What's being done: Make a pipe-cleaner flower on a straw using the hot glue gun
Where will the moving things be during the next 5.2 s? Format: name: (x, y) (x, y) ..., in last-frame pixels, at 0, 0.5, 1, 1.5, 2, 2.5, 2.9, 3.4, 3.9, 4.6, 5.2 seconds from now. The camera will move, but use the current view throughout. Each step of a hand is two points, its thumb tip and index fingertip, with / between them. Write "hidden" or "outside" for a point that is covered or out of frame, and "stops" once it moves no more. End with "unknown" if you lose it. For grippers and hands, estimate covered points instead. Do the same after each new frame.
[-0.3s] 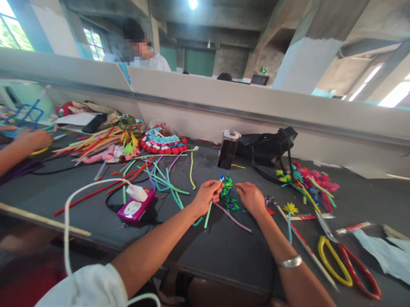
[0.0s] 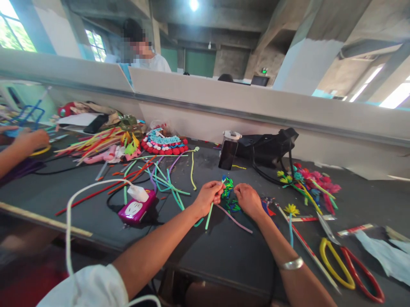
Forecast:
right hand: (237, 190)/(235, 193) (230, 191)/(228, 192) (232, 194)/(231, 195) (231, 191)/(230, 189) (239, 186)/(237, 187) (237, 188)/(236, 190) (237, 188)/(235, 190) (236, 188)/(235, 190) (237, 187)/(237, 185) (239, 186)/(237, 186) (242, 187)/(240, 188)

